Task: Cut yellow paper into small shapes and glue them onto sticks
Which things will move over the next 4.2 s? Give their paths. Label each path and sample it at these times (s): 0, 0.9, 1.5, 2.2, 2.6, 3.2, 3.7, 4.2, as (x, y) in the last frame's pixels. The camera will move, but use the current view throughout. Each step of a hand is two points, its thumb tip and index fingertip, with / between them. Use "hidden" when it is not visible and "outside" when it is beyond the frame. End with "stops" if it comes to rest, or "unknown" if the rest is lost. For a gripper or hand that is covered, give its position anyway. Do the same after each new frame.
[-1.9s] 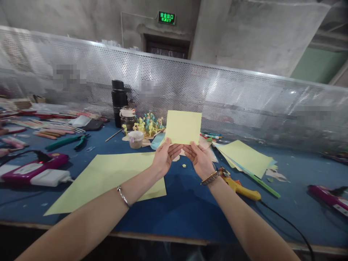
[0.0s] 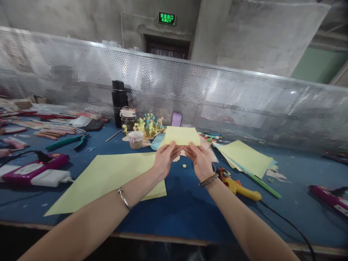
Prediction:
small yellow paper sheet: (181, 136) (181, 136) (188, 128) (186, 130) (186, 134) (183, 135) (176, 139) (182, 137)
left hand: (177, 141)/(178, 145) (183, 144)/(180, 142) (176, 137)/(174, 135) (172, 138)/(169, 135) (178, 147)/(176, 138) (177, 147)/(175, 142) (173, 142)/(171, 138) (170, 135)/(174, 133)
right hand: (189, 143)/(189, 144) (189, 144)/(189, 141) (194, 141)/(194, 139) (195, 141)/(193, 138) (189, 148)/(190, 141) (190, 148)/(191, 140) (193, 145)/(196, 131) (192, 145)/(190, 147)

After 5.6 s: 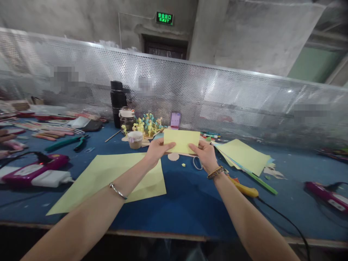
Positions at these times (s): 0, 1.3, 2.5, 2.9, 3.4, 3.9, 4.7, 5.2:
small yellow paper sheet: (182, 141) (182, 143) (181, 142) (181, 144) (181, 145) (176, 146) (177, 149) (177, 150)
left hand: (177, 144)/(176, 141) (178, 144)/(175, 141) (177, 143)/(175, 142) (177, 144)/(175, 143) (176, 143)/(175, 141) (173, 137)/(173, 137) (177, 140)/(178, 136) (177, 140)/(179, 135)

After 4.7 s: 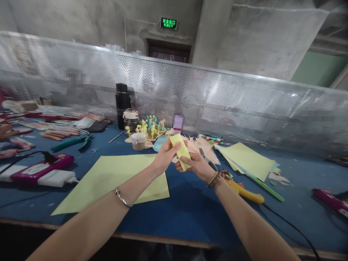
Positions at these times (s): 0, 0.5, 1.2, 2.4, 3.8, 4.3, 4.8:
small yellow paper sheet: (181, 152) (181, 152) (184, 157) (184, 157) (186, 159) (187, 160) (188, 162)
left hand: (182, 142)/(182, 139) (182, 143)/(183, 138) (186, 146)/(187, 140) (184, 147)/(183, 135) (191, 154)/(189, 157) (188, 149)/(187, 148) (187, 147)/(186, 150)
right hand: (181, 158)/(178, 160) (179, 161)/(178, 160) (181, 158)/(178, 161) (180, 158)/(180, 160) (190, 151)/(193, 140) (191, 150)/(192, 150) (191, 149)/(193, 151)

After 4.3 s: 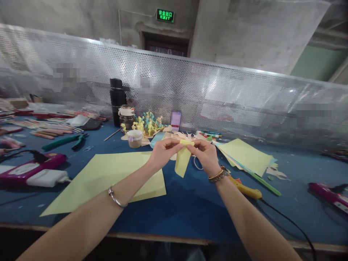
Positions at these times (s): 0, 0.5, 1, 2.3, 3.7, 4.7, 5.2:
small yellow paper sheet: (184, 157) (184, 159) (186, 160) (187, 150) (176, 158) (172, 153) (171, 153)
left hand: (184, 146)/(184, 145) (184, 144)/(183, 147) (189, 157)/(185, 158) (190, 156)/(186, 161) (181, 143)/(182, 144) (171, 136)/(174, 135) (170, 136)/(173, 135)
right hand: (188, 147)/(189, 146) (188, 146)/(190, 148) (191, 143)/(192, 146) (191, 142)/(191, 144) (176, 157)/(178, 161) (169, 165)/(169, 165) (170, 166)/(170, 165)

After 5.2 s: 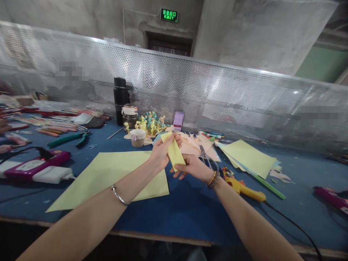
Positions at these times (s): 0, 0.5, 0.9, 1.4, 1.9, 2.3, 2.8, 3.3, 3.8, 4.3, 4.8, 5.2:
small yellow paper sheet: (174, 152) (173, 151) (172, 151) (182, 139) (184, 144) (185, 144) (182, 149) (186, 143) (185, 144) (179, 149) (177, 147) (182, 147)
left hand: (174, 135)/(176, 135) (172, 135)/(173, 134) (173, 133)/(173, 134) (185, 143)/(184, 144) (186, 147)/(185, 149) (186, 148)/(185, 149) (182, 141)/(181, 141) (188, 148)/(185, 149) (189, 149)/(186, 144) (180, 147)/(184, 146) (182, 147)/(180, 140) (183, 147)/(179, 139)
right hand: (173, 166)/(173, 164) (173, 170)/(172, 166) (178, 164)/(174, 166) (183, 151)/(182, 155) (188, 149)/(188, 151) (188, 148)/(189, 151) (186, 152)/(186, 155) (189, 148)/(189, 151) (189, 148)/(190, 152) (183, 153)/(185, 156) (182, 155)/(185, 141) (195, 143)/(191, 142)

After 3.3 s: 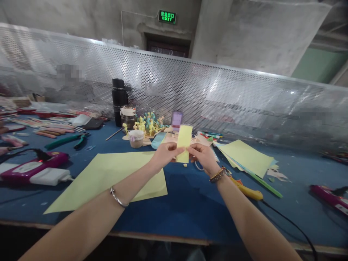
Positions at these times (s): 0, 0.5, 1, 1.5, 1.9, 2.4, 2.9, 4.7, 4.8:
small yellow paper sheet: (184, 144) (183, 144) (177, 149) (175, 148) (180, 147) (183, 146) (177, 141) (152, 119) (154, 119)
metal scissors: (200, 165) (200, 165) hidden hidden hidden hidden (201, 158) (183, 150) (183, 149)
left hand: (186, 148)/(183, 149) (187, 149)/(184, 145) (178, 147)/(182, 146) (180, 148)/(178, 141) (181, 148)/(177, 140) (183, 147)/(180, 141) (177, 144)/(174, 140) (153, 123)/(149, 120) (154, 124)/(150, 120)
right hand: (187, 148)/(187, 151) (187, 149)/(188, 152) (181, 154)/(183, 156) (180, 155)/(183, 141) (193, 143)/(189, 142) (194, 141)/(191, 142) (198, 158)/(200, 155) (181, 154)/(183, 158) (182, 153)/(183, 158)

